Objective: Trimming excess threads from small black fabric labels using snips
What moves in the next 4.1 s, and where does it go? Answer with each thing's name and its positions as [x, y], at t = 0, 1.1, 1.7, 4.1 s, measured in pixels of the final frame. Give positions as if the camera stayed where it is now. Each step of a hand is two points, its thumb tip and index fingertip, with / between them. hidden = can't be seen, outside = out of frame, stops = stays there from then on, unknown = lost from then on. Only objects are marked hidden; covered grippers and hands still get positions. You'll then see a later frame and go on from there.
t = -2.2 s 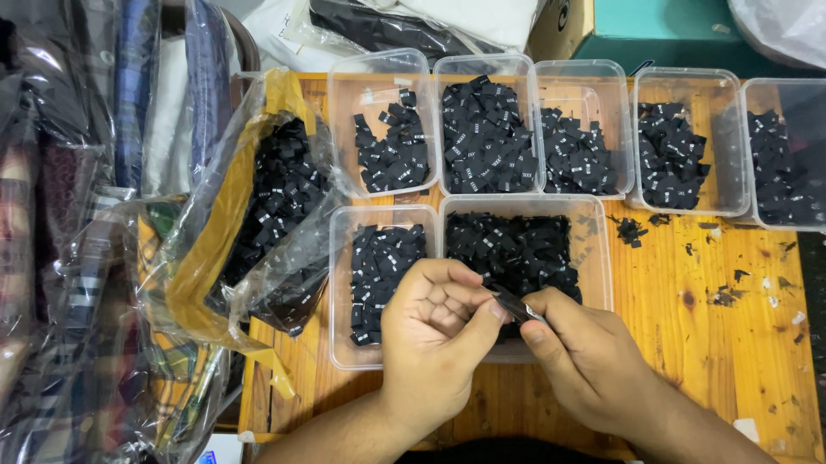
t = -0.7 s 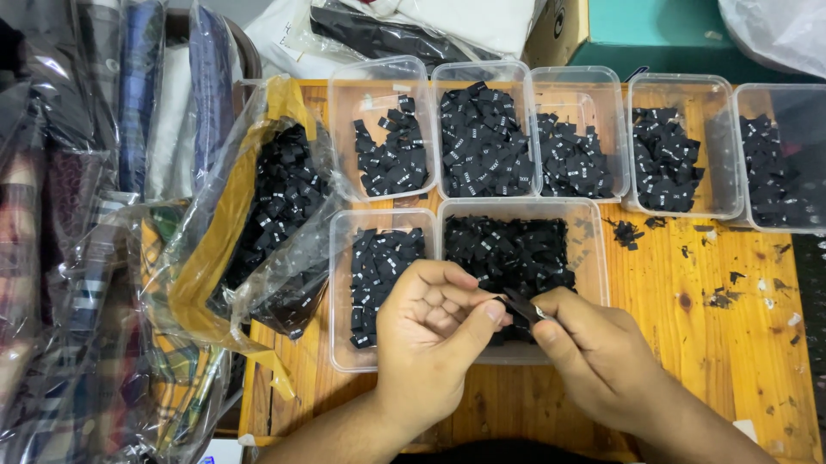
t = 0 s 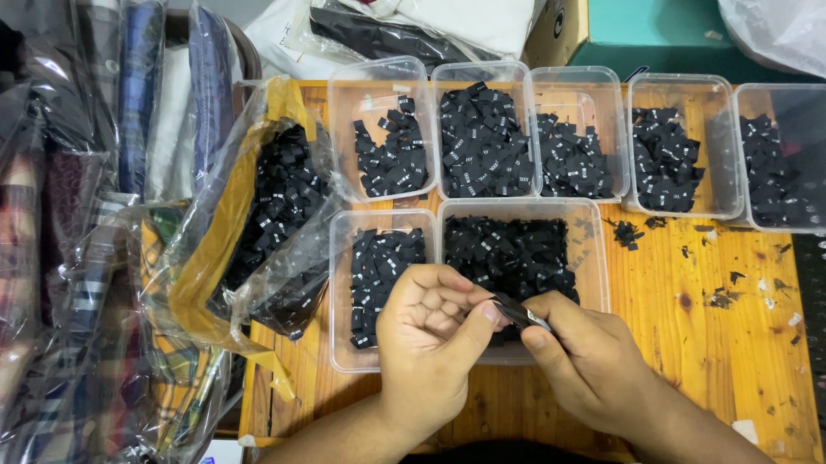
black thread snips: [520, 312] [523, 310] [575, 294] [649, 243]
small black fabric label: [492, 298] [496, 298] [522, 304] [592, 270]
left hand: [492, 307]/[468, 290] [499, 308]/[474, 291] [511, 311]/[505, 284] outside
right hand: [531, 335]/[522, 328] [535, 330]/[525, 327] [539, 309]/[540, 304] [617, 266]/[616, 276]

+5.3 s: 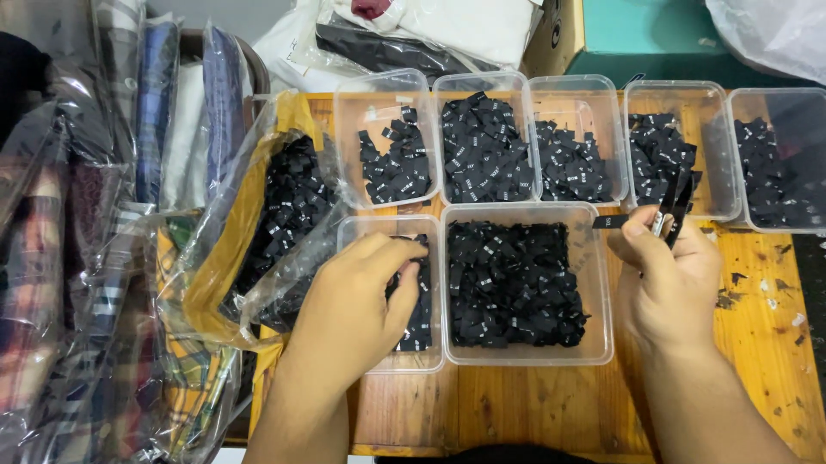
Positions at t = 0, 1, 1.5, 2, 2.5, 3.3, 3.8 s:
black thread snips: [671, 211] [658, 213] [654, 216] [649, 230] [602, 191] [600, 150] [814, 147]
small black fabric label: [610, 222] [599, 220] [595, 221] [589, 233] [549, 213] [665, 181] [736, 162]
left hand: [410, 267]/[426, 253] [412, 249]/[413, 194] [418, 263]/[411, 210] [447, 297]/[458, 283] [444, 295]/[427, 301] [443, 306]/[426, 312] [454, 305]/[459, 298]
right hand: [631, 224]/[637, 238] [620, 224]/[620, 231] [614, 225]/[614, 234] [609, 236]/[611, 245] [569, 206]/[574, 221] [567, 170]/[571, 183] [762, 164]/[760, 175]

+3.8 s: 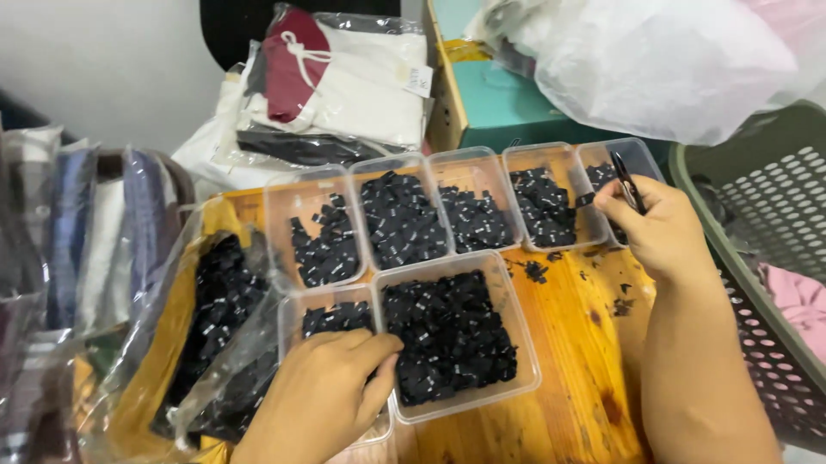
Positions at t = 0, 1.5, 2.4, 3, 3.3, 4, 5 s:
black thread snips: [627, 183] [578, 214] [576, 220] [575, 225] stops
small black fabric label: [585, 200] [566, 214] [560, 217] [558, 221] stops
left hand: [391, 360]/[395, 353] [379, 347]/[383, 331] [402, 361]/[386, 365] [413, 358]/[401, 342] [414, 360]/[394, 339] [404, 331]/[412, 338] [432, 362]/[436, 355]
right hand: [601, 199]/[602, 207] [561, 218]/[569, 222] [557, 222]/[566, 231] [554, 229]/[554, 233] [551, 229]/[553, 233] [555, 228]/[555, 233] [548, 230]/[551, 236]

